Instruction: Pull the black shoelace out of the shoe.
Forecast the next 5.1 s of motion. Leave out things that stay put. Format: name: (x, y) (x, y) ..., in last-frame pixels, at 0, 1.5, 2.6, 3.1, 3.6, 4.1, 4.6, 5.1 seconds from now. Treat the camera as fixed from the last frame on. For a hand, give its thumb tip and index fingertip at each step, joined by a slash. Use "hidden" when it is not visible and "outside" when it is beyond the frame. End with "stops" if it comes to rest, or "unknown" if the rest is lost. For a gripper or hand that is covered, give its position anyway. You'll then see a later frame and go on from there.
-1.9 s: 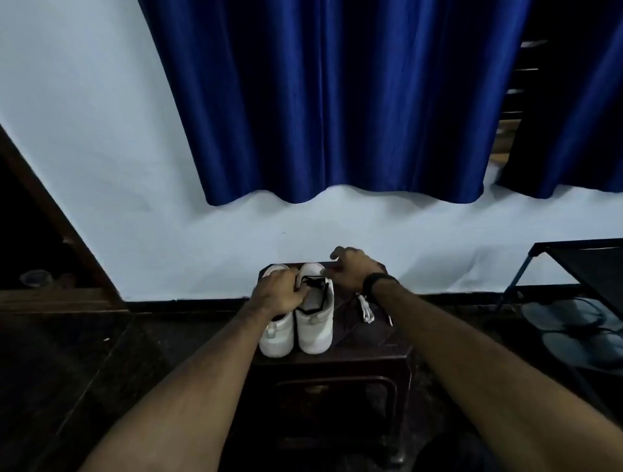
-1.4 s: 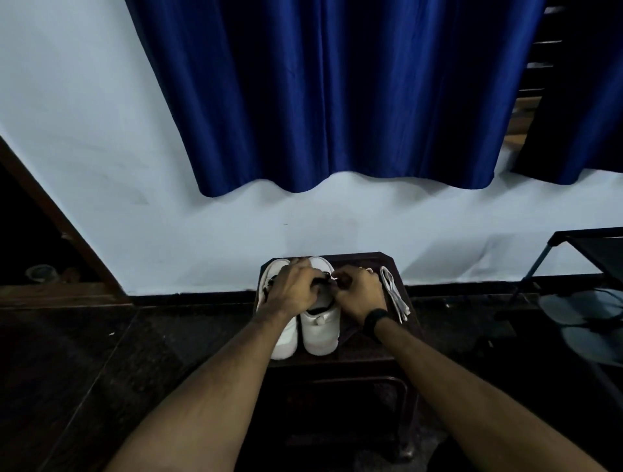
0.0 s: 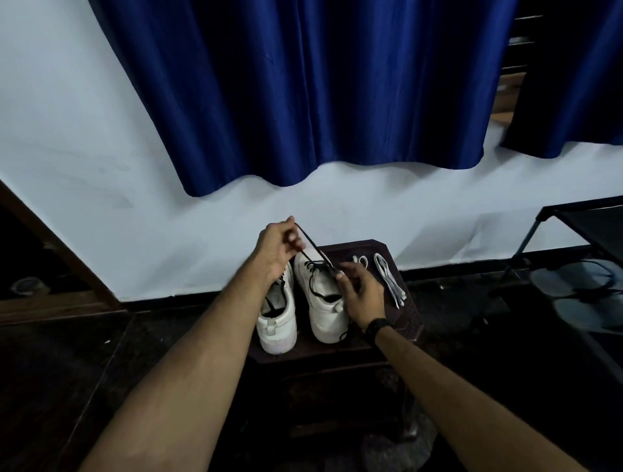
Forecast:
black shoelace: (310, 242) (318, 268) (314, 272) (320, 265) (279, 243) (313, 269) (334, 248) (323, 231)
left hand: (297, 218)/(297, 227) (308, 275)/(313, 269) (304, 270)/(304, 265) (312, 261)/(314, 264) (269, 190)/(265, 201) (289, 260)/(232, 235) (319, 266)/(315, 272) (314, 185)/(320, 195)
right hand: (339, 275)/(340, 268) (327, 263)/(323, 263) (322, 275)/(321, 271) (328, 270)/(329, 267) (329, 276)/(330, 268) (325, 276)/(324, 276) (348, 235)/(346, 237) (337, 284)/(335, 261)

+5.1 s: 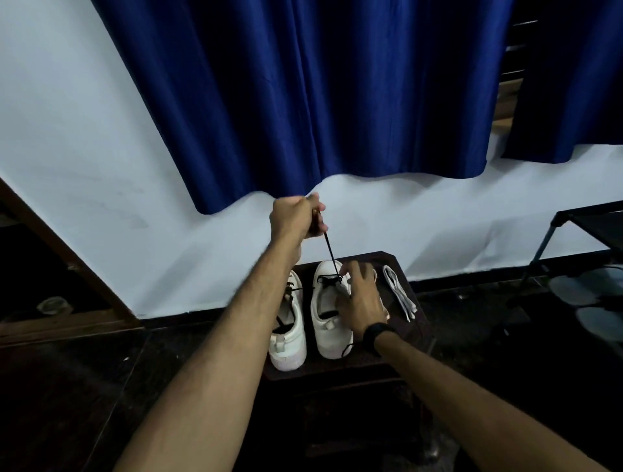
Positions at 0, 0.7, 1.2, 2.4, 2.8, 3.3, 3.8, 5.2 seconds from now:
black shoelace: (328, 245) (349, 284) (339, 276) (307, 246) (275, 245) (299, 289) (321, 278) (327, 281)
left hand: (318, 201)/(324, 210) (334, 279)/(337, 276) (326, 276)/(332, 282) (287, 222)/(291, 229) (257, 211)/(261, 215) (269, 283)/(228, 268) (312, 295)/(313, 289) (310, 294)/(317, 294)
right hand: (345, 297)/(342, 275) (373, 296)/(362, 283) (342, 288)/(343, 281) (340, 289)/(345, 286) (339, 293)/(343, 289) (341, 287)/(335, 275) (328, 275)/(327, 273) (325, 289)/(323, 284)

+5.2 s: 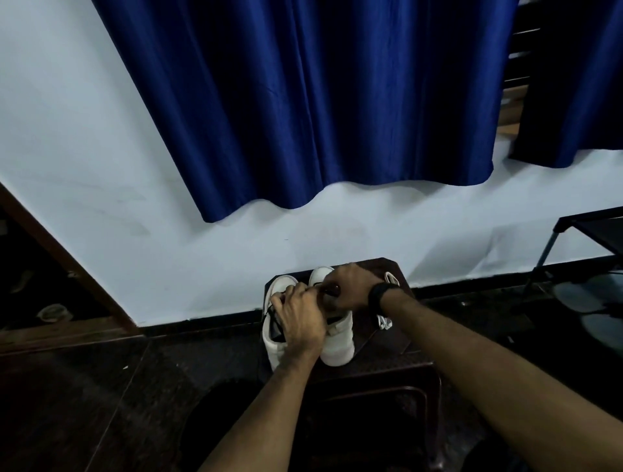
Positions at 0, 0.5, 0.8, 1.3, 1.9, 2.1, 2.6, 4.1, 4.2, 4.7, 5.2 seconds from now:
black shoelace: (328, 288) (378, 251) (344, 287) (333, 285) (327, 283) (328, 284) (322, 261) (332, 285) (330, 285) (307, 290) (319, 288)
left hand: (312, 301)/(318, 301) (312, 304)/(317, 291) (324, 293)/(329, 283) (323, 283)/(328, 286) (322, 274)/(326, 270) (321, 287)/(317, 287) (314, 243)/(316, 249) (320, 289)/(323, 288) (321, 283)/(322, 284) (284, 262)/(262, 254) (312, 297)/(308, 296)
right hand: (327, 297)/(324, 292) (367, 219)/(365, 228) (357, 288)/(371, 293) (340, 291)/(347, 295) (346, 293)/(350, 295) (347, 294)/(350, 295) (341, 295)/(346, 298) (343, 297)/(347, 295) (344, 296)/(348, 295) (340, 292)/(346, 292) (322, 286)/(324, 277)

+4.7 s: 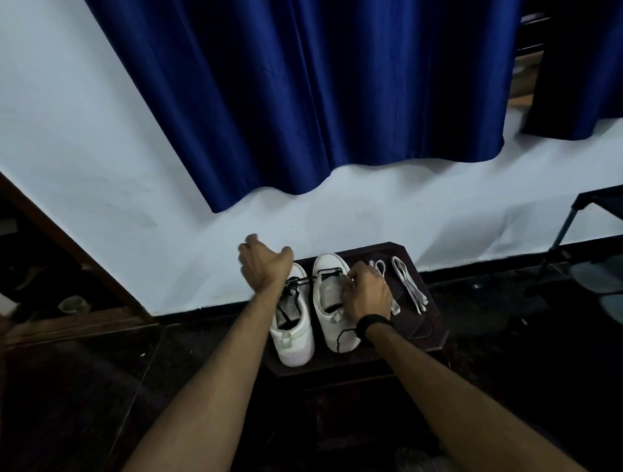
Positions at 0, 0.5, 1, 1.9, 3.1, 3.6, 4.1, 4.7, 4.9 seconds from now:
black shoelace: (311, 277) (324, 274) (330, 266) (332, 273) (339, 271) (338, 270) (340, 270) (330, 250) (330, 247)
left hand: (287, 250)/(265, 242) (317, 284)/(313, 283) (315, 287)/(312, 280) (316, 287)/(313, 283) (328, 269)/(328, 271) (322, 275)/(328, 272) (335, 265)/(329, 265) (329, 223)/(321, 235) (333, 231)/(319, 233)
right hand: (345, 278)/(351, 278) (327, 273)/(329, 264) (329, 263)/(330, 264) (344, 270)/(340, 258) (349, 276)/(348, 274) (352, 276)/(355, 279) (352, 278)/(356, 279) stops

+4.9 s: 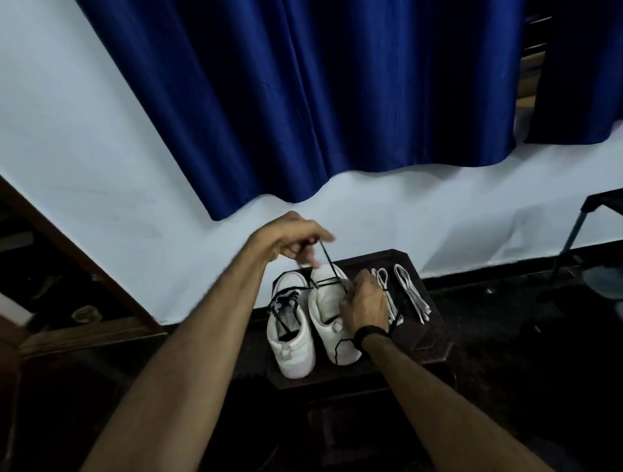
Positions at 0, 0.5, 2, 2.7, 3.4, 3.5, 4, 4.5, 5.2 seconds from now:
black shoelace: (327, 257) (324, 242) (334, 281) (332, 273) (307, 236) (290, 231) (287, 272) (340, 286) (310, 284)
left hand: (330, 241)/(315, 244) (326, 236)/(340, 224) (322, 277)/(330, 275) (329, 261)/(325, 267) (282, 209)/(291, 216) (262, 201)/(267, 208) (263, 265)/(253, 274) (338, 271)/(339, 272) (287, 265)/(271, 257)
right hand: (354, 291)/(357, 285) (319, 281)/(323, 276) (342, 277)/(351, 281) (335, 291)/(343, 293) (342, 296)/(340, 297) (340, 295)/(340, 297) (343, 294)/(340, 295) (344, 296)/(342, 293) (340, 292)/(336, 277)

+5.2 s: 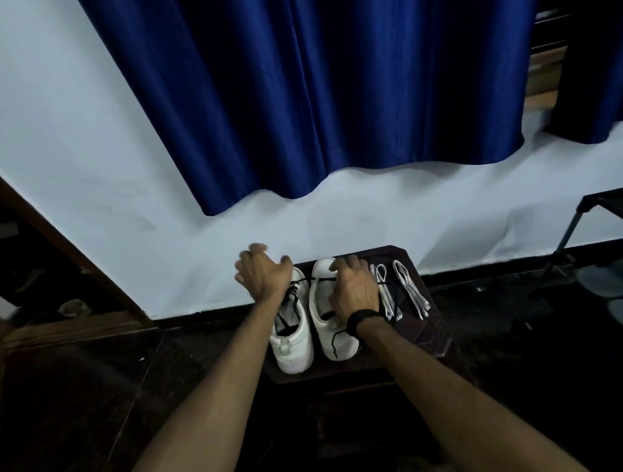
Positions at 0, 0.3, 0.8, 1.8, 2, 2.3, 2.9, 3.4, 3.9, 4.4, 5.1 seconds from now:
black shoelace: (310, 278) (323, 283) (330, 272) (347, 217) (332, 245) (329, 232) (354, 213) (334, 227) (331, 245) (324, 226) (325, 254)
left hand: (286, 259)/(270, 251) (315, 277)/(312, 285) (312, 296)/(308, 283) (328, 273)/(328, 279) (310, 245)/(321, 251) (319, 201)/(335, 203) (318, 294)/(317, 274) (333, 275)/(332, 285) (313, 228)/(324, 219) (335, 269)/(333, 277) (317, 259)/(320, 261)
right hand: (340, 287)/(336, 271) (326, 268)/(330, 259) (332, 264)/(345, 258) (358, 163)/(355, 178) (332, 225)/(332, 225) (316, 260)/(313, 260) (345, 175)/(335, 191) (325, 195)/(318, 204) (341, 260)/(330, 263) (329, 210)/(320, 216) (336, 257)/(331, 256)

